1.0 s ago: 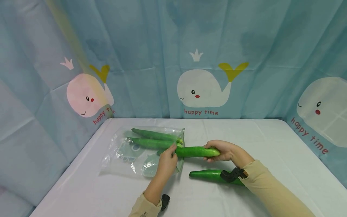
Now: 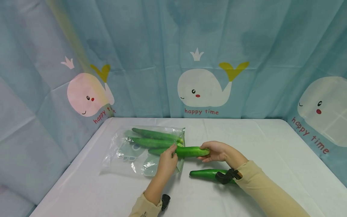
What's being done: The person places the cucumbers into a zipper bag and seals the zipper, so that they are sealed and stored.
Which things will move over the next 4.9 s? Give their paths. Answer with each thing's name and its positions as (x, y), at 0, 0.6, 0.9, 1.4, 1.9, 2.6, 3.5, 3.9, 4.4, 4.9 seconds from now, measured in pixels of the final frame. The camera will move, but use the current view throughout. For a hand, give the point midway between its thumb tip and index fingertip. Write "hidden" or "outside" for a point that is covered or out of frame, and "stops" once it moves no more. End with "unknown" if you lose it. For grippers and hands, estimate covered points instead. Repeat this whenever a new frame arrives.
green cucumber: (179, 151) (173, 152) (170, 152) (166, 152) (162, 151) (158, 151) (156, 151) stops
right hand: (196, 151) (190, 150) (187, 151) (182, 151) (179, 151) (175, 151) (177, 154) (189, 149) (206, 149) (224, 164)

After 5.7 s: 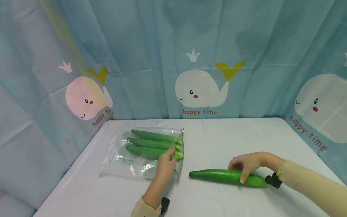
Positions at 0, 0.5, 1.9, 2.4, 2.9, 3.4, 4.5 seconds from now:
green cucumber: (229, 177) (229, 172) (211, 163) (203, 162) (196, 163) (191, 164) (178, 164)
right hand: (232, 179) (233, 175) (213, 165) (207, 164) (200, 163) (198, 165) (188, 162)

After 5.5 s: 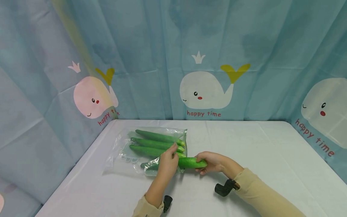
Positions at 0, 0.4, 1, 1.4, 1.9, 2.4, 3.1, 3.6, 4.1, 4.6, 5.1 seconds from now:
green cucumber: (175, 163) (172, 164) (162, 165) (159, 165) (154, 164) (151, 166) (147, 165) (148, 158) stops
left hand: (173, 151) (173, 151) (173, 151) (174, 152) (174, 153) (174, 153) (173, 154) (175, 156) (177, 153) (178, 127) (178, 126)
right hand: (190, 164) (189, 165) (182, 164) (180, 165) (178, 167) (180, 165) (180, 158) (183, 151) (182, 139) (181, 133) (179, 132)

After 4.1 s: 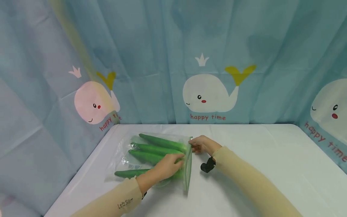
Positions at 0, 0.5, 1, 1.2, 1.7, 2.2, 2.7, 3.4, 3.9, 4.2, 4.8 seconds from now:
left hand: (181, 160) (182, 132) (182, 131) (182, 131) (182, 130) (181, 130) (180, 128) (180, 126) stops
right hand: (186, 144) (185, 138) (183, 137) (183, 136) (182, 138) (182, 140) (182, 143) (184, 148) (186, 150) (187, 153) (188, 157)

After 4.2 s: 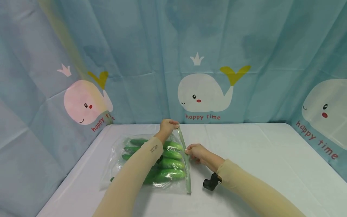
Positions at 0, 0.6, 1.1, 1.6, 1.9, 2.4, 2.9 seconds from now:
right hand: (182, 154) (183, 158) (184, 160) (185, 164) (186, 167) (187, 170) (188, 176)

